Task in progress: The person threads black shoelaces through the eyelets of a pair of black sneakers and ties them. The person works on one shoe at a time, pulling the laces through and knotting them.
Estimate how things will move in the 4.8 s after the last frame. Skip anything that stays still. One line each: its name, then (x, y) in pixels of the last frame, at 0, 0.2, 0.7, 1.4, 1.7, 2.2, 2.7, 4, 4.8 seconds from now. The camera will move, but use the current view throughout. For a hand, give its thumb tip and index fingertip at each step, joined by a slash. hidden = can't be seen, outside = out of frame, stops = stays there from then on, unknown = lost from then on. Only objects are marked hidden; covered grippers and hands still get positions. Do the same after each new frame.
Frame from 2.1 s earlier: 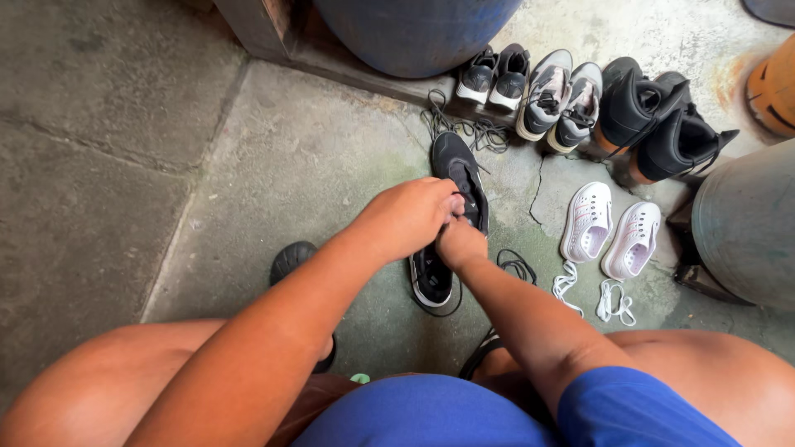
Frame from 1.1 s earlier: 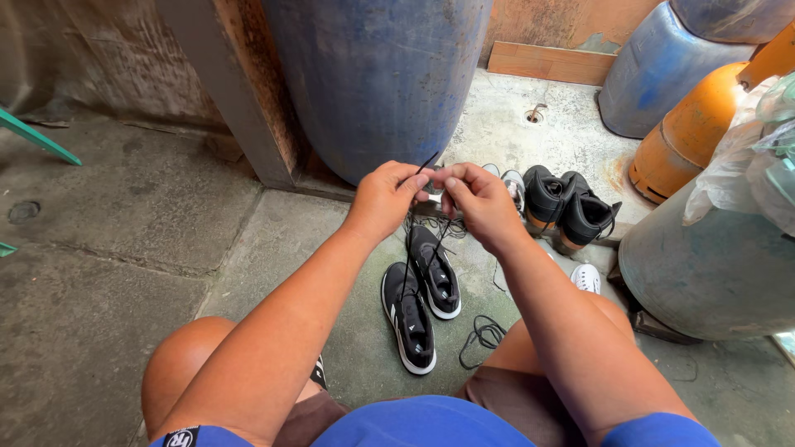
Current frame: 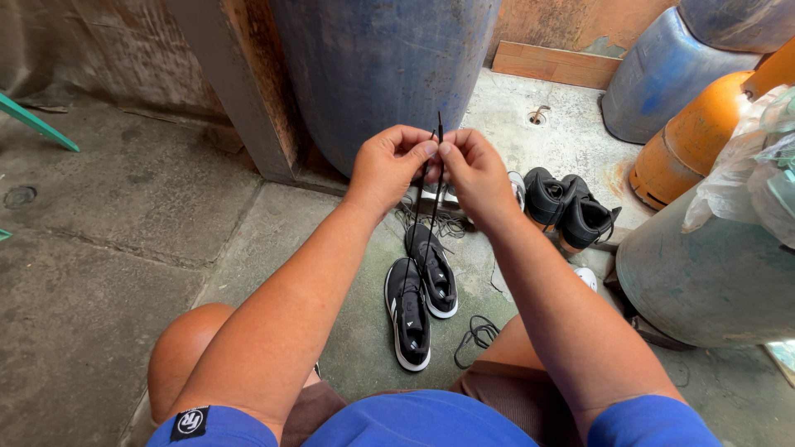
black sneaker with white stripes: (407, 314) (407, 314) (407, 314) (407, 311) (407, 314) (408, 308) (410, 313) (415, 297) (400, 311)
black shoelace: (424, 217) (422, 223) (406, 367) (406, 367) (406, 367) (408, 364) (410, 381) (438, 329) (404, 284)
left hand: (430, 145)/(433, 144) (429, 146)/(430, 147) (405, 266)/(399, 268) (403, 293)/(404, 291) (404, 292)/(405, 290) (399, 288)/(414, 278) (407, 302)/(398, 302) (415, 291)/(418, 285) (398, 241)/(401, 247)
right hand: (443, 145)/(439, 145) (439, 148)/(432, 141) (433, 261)/(432, 264) (413, 292)/(411, 290) (412, 297)/(408, 294) (421, 299)/(414, 298) (422, 313)/(432, 314) (432, 283)/(429, 294) (404, 309)/(411, 313)

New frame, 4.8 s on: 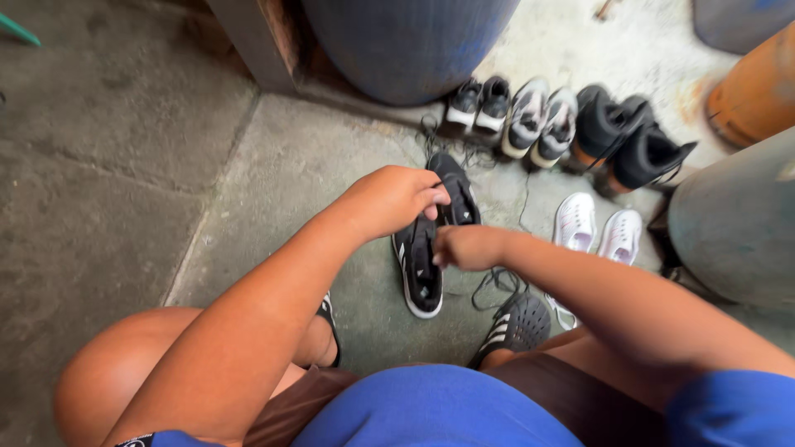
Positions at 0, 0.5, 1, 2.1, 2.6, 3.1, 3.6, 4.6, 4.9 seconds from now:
black sneaker with white stripes: (419, 258) (419, 258) (419, 258) (419, 258) (419, 258) (419, 258) (426, 225) (425, 235) (425, 235)
black shoelace: (434, 233) (473, 228) (492, 210) (490, 193) (474, 258) (445, 271) (428, 250) (423, 222) (412, 236)
left hand: (437, 197)/(439, 202) (477, 114)/(489, 104) (498, 66)/(506, 65) (518, 38)/(518, 26) (512, 187)/(505, 163) (469, 233)/(465, 228) (437, 239)/(431, 240) (345, 238)/(335, 244) (275, 253)/(270, 249)
right hand: (433, 265)/(440, 268) (563, 83)/(542, 86) (535, 59)/(531, 53) (543, 25)/(551, 18) (523, 96)/(531, 81) (441, 166)/(450, 164) (435, 251)/(445, 237) (485, 245)/(494, 247) (492, 257)/(507, 256)

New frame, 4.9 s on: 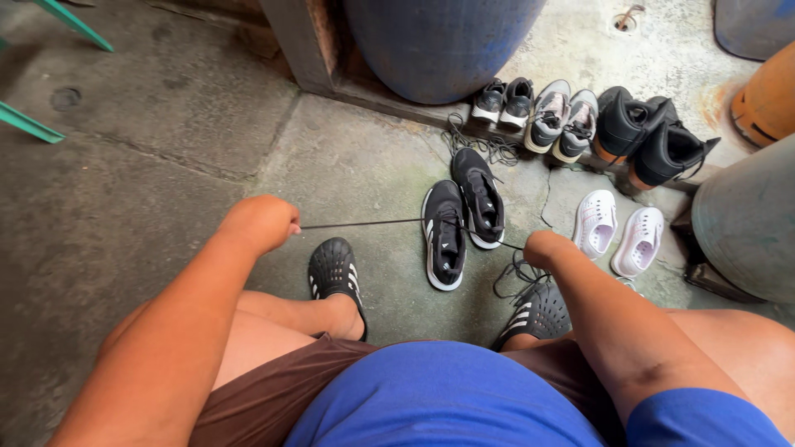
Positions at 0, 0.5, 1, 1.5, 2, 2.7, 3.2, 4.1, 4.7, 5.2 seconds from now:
black shoelace: (435, 221) (432, 197) (433, 217) (429, 196) (418, 198) (416, 196) (421, 193) (489, 204) (452, 236) (452, 245)
left hand: (300, 231)/(295, 227) (406, 197)/(404, 198) (426, 213)/(428, 216) (423, 239)/(426, 242) (435, 234)/(436, 235) (439, 233)/(436, 232) (443, 233)/(439, 233) (450, 242)/(442, 234) (449, 246)/(428, 230) (440, 244)/(427, 231)
right hand: (515, 249)/(530, 250) (391, 247)/(381, 240) (419, 226)/(419, 241) (451, 237)/(450, 233) (450, 242)/(449, 230) (450, 241)/(449, 229) (449, 239)/(450, 231) (575, 227)/(572, 232) (455, 236)/(456, 232) (464, 250)/(466, 253)

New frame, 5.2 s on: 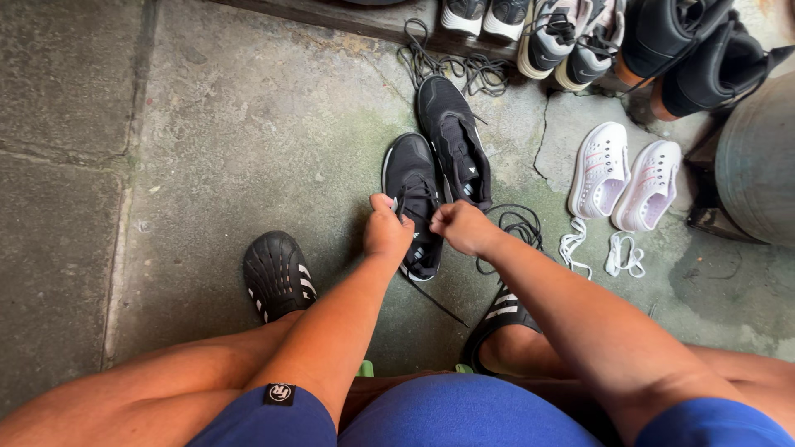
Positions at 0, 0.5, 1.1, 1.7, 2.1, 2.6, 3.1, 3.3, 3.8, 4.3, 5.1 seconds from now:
black sneaker with white stripes: (412, 206) (406, 199) (388, 218) (388, 218) (393, 198) (395, 207) (388, 206) (390, 209) (390, 212) (387, 214) (388, 204)
black shoelace: (420, 221) (436, 244) (409, 196) (409, 237) (459, 274) (431, 212) (419, 190) (413, 192) (410, 194) (408, 197) (376, 215)
left hand: (404, 217)/(384, 202) (392, 206)/(380, 188) (392, 200)/(396, 198) (248, 145)/(230, 168) (436, 212)/(409, 191) (415, 228)/(407, 203) (408, 207)/(405, 205) (401, 210)/(406, 205) (405, 214)/(404, 211) (397, 221)/(404, 215) (410, 224)/(399, 205)
right hand: (436, 228)/(438, 230) (447, 261)/(451, 271) (405, 202)/(416, 204) (570, 271)/(556, 285) (695, 329)/(677, 334) (681, 194)/(689, 181) (449, 217)/(452, 212) (432, 221)/(438, 219) (423, 219)/(424, 215) (424, 216)/(424, 211) (425, 206)/(419, 206)

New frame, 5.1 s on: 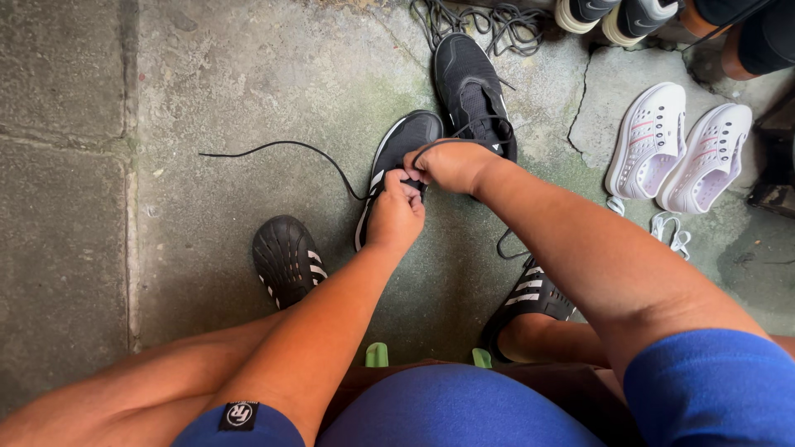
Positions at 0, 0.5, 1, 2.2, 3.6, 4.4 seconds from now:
black shoelace: (379, 189) (379, 189) (377, 191) (380, 192) (391, 188) (396, 190)
left hand: (416, 199)/(405, 177) (414, 198)/(398, 177) (416, 198)/(399, 176) (420, 196)/(412, 188) (430, 209)/(421, 209) (420, 221)/(422, 217)
right hand: (432, 179)/(425, 179) (422, 183)/(416, 178) (418, 185)/(414, 180) (423, 184)/(417, 177) (438, 185)/(419, 182) (440, 194)/(428, 190)

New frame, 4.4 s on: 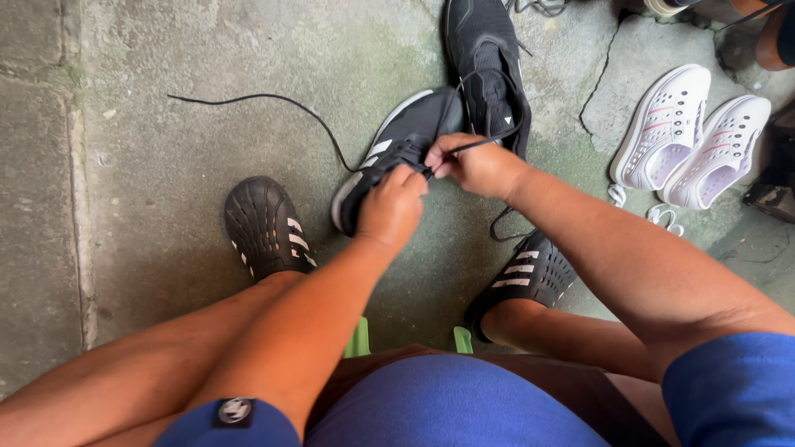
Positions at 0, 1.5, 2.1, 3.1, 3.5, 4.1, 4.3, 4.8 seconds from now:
black sneaker with white stripes: (397, 155) (392, 165) (390, 164) (393, 164) (389, 166) (402, 168) (423, 213) (423, 213)
black shoelace: (395, 159) (388, 161) (391, 154) (392, 160) (390, 154) (410, 146) (415, 183) (429, 180)
left hand: (419, 197)/(421, 192) (406, 211)/(408, 210) (402, 206)/(404, 203) (400, 207)/(400, 197) (409, 195)/(404, 196) (394, 187)/(391, 184) (381, 169)/(377, 170) (417, 171)/(426, 176)
right hand: (442, 168)/(431, 163) (434, 197)/(424, 194) (429, 188)/(423, 182) (428, 184)/(415, 182) (419, 195)/(419, 180) (442, 163)/(443, 162) (466, 146)/(467, 151) (436, 169)/(435, 165)

